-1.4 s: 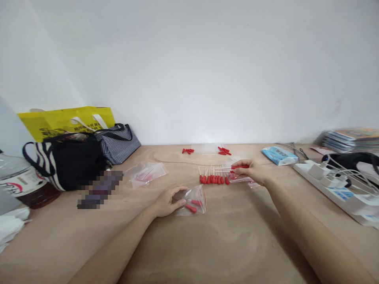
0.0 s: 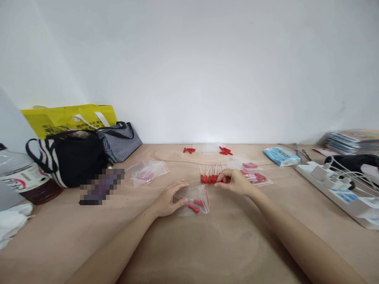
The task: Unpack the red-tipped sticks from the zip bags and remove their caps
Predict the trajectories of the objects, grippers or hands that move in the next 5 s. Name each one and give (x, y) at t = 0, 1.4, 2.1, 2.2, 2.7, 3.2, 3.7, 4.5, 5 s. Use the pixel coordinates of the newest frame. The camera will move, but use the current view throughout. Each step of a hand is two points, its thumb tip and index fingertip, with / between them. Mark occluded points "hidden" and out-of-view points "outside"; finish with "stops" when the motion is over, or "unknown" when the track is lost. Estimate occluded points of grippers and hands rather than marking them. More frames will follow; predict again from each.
clear zip bag: (190, 202) (188, 203) (183, 202) (183, 202) (178, 202) (179, 203) (147, 169) stops
pair of red-tipped sticks: (192, 205) (201, 195) (222, 167) (217, 172) (215, 174) stops
clear zip bag: (150, 173) (150, 173) (150, 173) (150, 173) (150, 173) (150, 173) (150, 173) (151, 173) (162, 180)
bunch of red-tipped sticks: (146, 175) (146, 175) (146, 175) (146, 175) (146, 175) (146, 175) hidden hidden (162, 185)
left hand: (187, 200)/(190, 186) (187, 207)/(192, 192) (173, 205)/(188, 193) (177, 199)/(189, 191) (197, 208)/(200, 193) (178, 197)/(174, 194) (142, 166)/(136, 167) (141, 180)/(138, 183) (163, 189)/(164, 190)
right hand: (216, 185)/(218, 185) (204, 201)/(204, 197) (221, 169)/(218, 164) (217, 174)/(210, 169) (209, 182)/(205, 178) (213, 198)/(207, 194) (215, 197)/(210, 193) (215, 197)/(209, 195) (214, 199)/(209, 197)

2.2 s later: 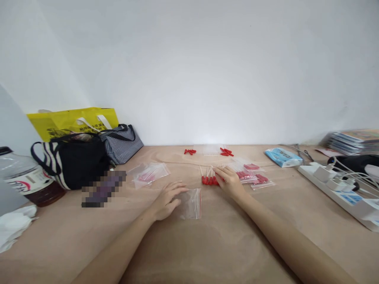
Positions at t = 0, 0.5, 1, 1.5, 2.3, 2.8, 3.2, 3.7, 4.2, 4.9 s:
clear zip bag: (184, 204) (179, 204) (180, 204) (149, 171) (146, 171) (146, 171) (146, 171) (147, 172) (145, 177) (145, 177)
clear zip bag: (152, 175) (152, 175) (152, 175) (152, 175) (152, 174) (163, 182) (176, 191) (177, 195) (177, 193) (186, 193)
bunch of red-tipped sticks: (147, 177) (147, 177) (147, 177) hidden hidden (163, 187) (175, 195) (177, 198) (177, 196) (189, 197)
pair of red-tipped sticks: hidden hidden hidden hidden hidden (168, 187) (182, 191) (184, 192) (184, 190) (196, 191)
left hand: (178, 201)/(190, 193) (198, 210)/(201, 194) (180, 199)/(176, 196) (143, 168)/(138, 169) (142, 182)/(139, 185) (164, 191)/(166, 192) (171, 184)/(172, 176) (141, 173)/(141, 168) (186, 206)/(189, 206) (201, 199)/(200, 202)
right hand: (217, 175)/(211, 171) (210, 183)/(206, 179) (214, 200)/(208, 196) (216, 199)/(211, 195) (216, 199)/(210, 196) (215, 201)/(210, 199) (215, 201)/(210, 202) (206, 202)/(203, 201) (199, 197)/(200, 200) (206, 198)/(203, 201)

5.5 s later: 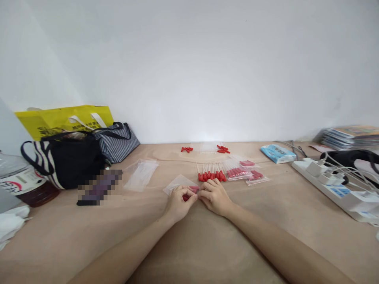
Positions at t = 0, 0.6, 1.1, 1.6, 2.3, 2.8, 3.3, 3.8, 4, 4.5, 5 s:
clear zip bag: (182, 190) (184, 190) (187, 194) (184, 203) (184, 202) (183, 201) (183, 203) stops
bunch of red-tipped sticks: (185, 195) (187, 197) (188, 200) (187, 206) (187, 203) (190, 201) (194, 202) (197, 203) (199, 203) (210, 196) (216, 172)
pair of red-tipped sticks: (192, 189) (192, 189) (192, 192) (189, 197) (187, 195) (187, 196) stops
left hand: (196, 195)/(196, 199) (194, 198)/(196, 203) (186, 190)/(188, 193) (182, 210)/(185, 197) (181, 207)/(184, 195) (181, 208)/(183, 196) (181, 210)/(182, 198) (181, 212)/(182, 197) (180, 213)/(181, 197) (176, 213)/(178, 197) (186, 188)/(187, 190)
right hand: (200, 194)/(200, 197) (198, 197)/(199, 200) (199, 202)/(200, 206) (199, 202)/(195, 198) (192, 212)/(195, 198) (194, 209)/(195, 197) (195, 212)/(196, 198) (202, 210)/(198, 202) (205, 210)/(201, 204) (218, 202)/(213, 196) (222, 175)/(222, 172)

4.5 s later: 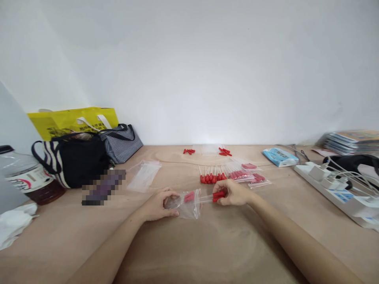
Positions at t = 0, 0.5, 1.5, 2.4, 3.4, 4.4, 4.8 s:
bunch of red-tipped sticks: (213, 197) (219, 173) (197, 172) (199, 175) stops
pair of red-tipped sticks: (187, 198) (187, 199) (186, 198) (186, 198) (192, 203) (214, 192) (222, 185)
left hand: (179, 214)/(181, 198) (188, 189)/(189, 191) (202, 170)/(199, 171) (193, 171)/(192, 171) (189, 210)/(196, 197) (186, 217)/(190, 194) (185, 211)/(189, 192)
right hand: (220, 204)/(215, 198) (224, 177)/(224, 174) (212, 200)/(211, 199) (213, 203)/(209, 202) (200, 206)/(201, 206) (218, 197)/(223, 192) (223, 186)/(225, 184)

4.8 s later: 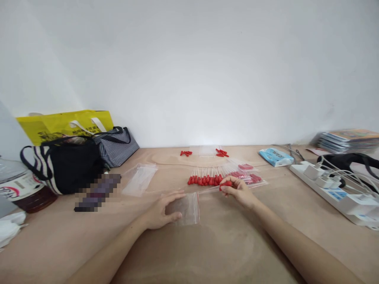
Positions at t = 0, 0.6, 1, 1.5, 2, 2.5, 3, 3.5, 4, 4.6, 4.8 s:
clear zip bag: (182, 210) (179, 209) (179, 209) (179, 209) (179, 209) (178, 208) (171, 205) (140, 177) (138, 181) stops
pair of red-tipped sticks: (219, 187) (195, 193) (192, 178) stops
zip bag of red-tipped sticks: (242, 167) (242, 167) (242, 167) (242, 167) (242, 167) (242, 167) (242, 167) (242, 167) (242, 167) (250, 160) (247, 164)
left hand: (182, 215)/(186, 196) (202, 186)/(199, 190) (199, 169)/(198, 170) (201, 169)/(199, 171) (191, 180)/(189, 181) (194, 209)/(199, 197) (168, 192)/(165, 197) (145, 175)/(140, 167) (165, 192)/(166, 185) (175, 196)/(177, 194) (174, 196)/(176, 190)
right hand: (220, 188)/(222, 186) (210, 211)/(198, 203) (221, 206)/(213, 205) (220, 208)/(213, 208) (219, 209)/(213, 209) (218, 208)/(214, 210) (218, 209)/(214, 211) (218, 208)/(213, 208) (255, 174)/(248, 168) (265, 155)/(266, 156) (265, 152)/(265, 155)

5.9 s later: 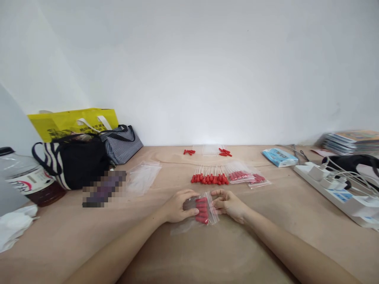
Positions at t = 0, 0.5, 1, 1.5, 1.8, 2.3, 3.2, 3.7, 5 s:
left hand: (198, 211)/(202, 197) (207, 203)/(215, 198) (209, 204)/(213, 205) (207, 200)/(207, 204) (204, 199)/(206, 204) (207, 204)/(205, 207) (207, 205)/(204, 212) unknown
right hand: (212, 206)/(212, 195) (210, 206)/(211, 196) (210, 209)/(212, 194) (210, 209)/(211, 204) (211, 205)/(207, 208) (212, 204)/(211, 210) (211, 206)/(211, 212) (211, 206)/(212, 209) (207, 210)/(209, 204)

